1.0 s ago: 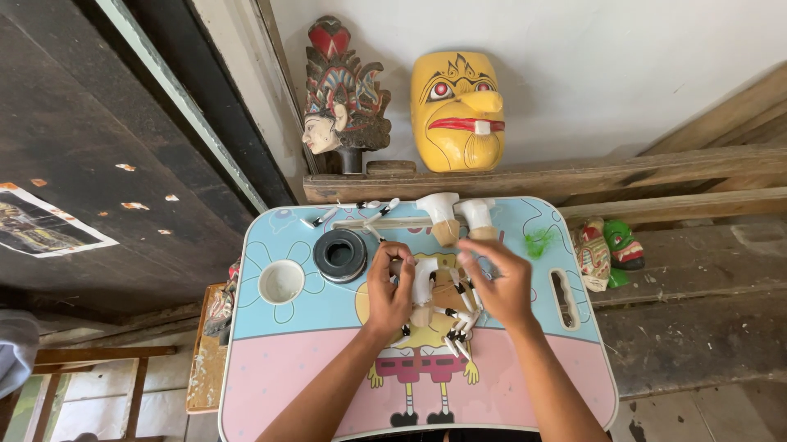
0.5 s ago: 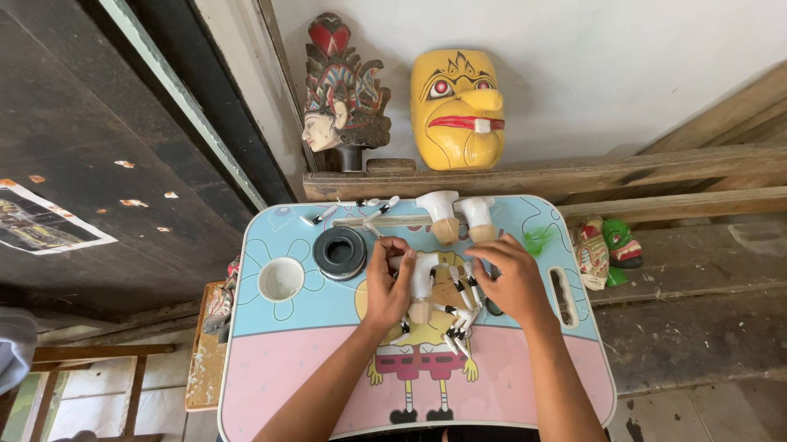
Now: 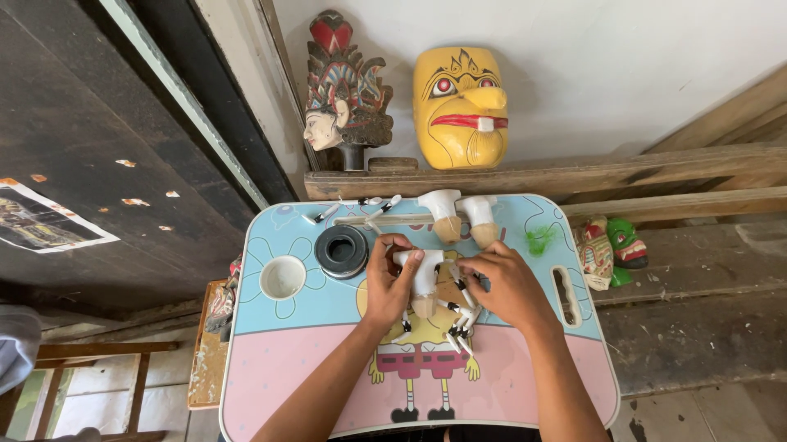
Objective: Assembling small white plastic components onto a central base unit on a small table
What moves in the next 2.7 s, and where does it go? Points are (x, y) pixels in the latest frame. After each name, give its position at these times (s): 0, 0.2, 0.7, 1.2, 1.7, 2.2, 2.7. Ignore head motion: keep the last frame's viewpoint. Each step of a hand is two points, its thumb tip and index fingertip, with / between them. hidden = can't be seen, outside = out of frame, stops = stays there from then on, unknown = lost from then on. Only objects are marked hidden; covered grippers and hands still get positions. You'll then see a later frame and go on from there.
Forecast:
thin white string: hidden hidden (478, 246) (493, 217) (484, 246) (475, 245) (470, 258)
left hand: (414, 250)/(404, 247) (416, 253)/(402, 248) (429, 273)/(405, 247) (423, 271)/(410, 250) (441, 284)/(422, 246) (450, 294)/(427, 251) (455, 298)/(435, 257)
right hand: (471, 279)/(459, 268) (472, 261)/(458, 252) (500, 240)/(496, 236) (500, 248)/(492, 236) (482, 256)/(485, 231) (482, 250)/(474, 236) (476, 258)/(471, 254)

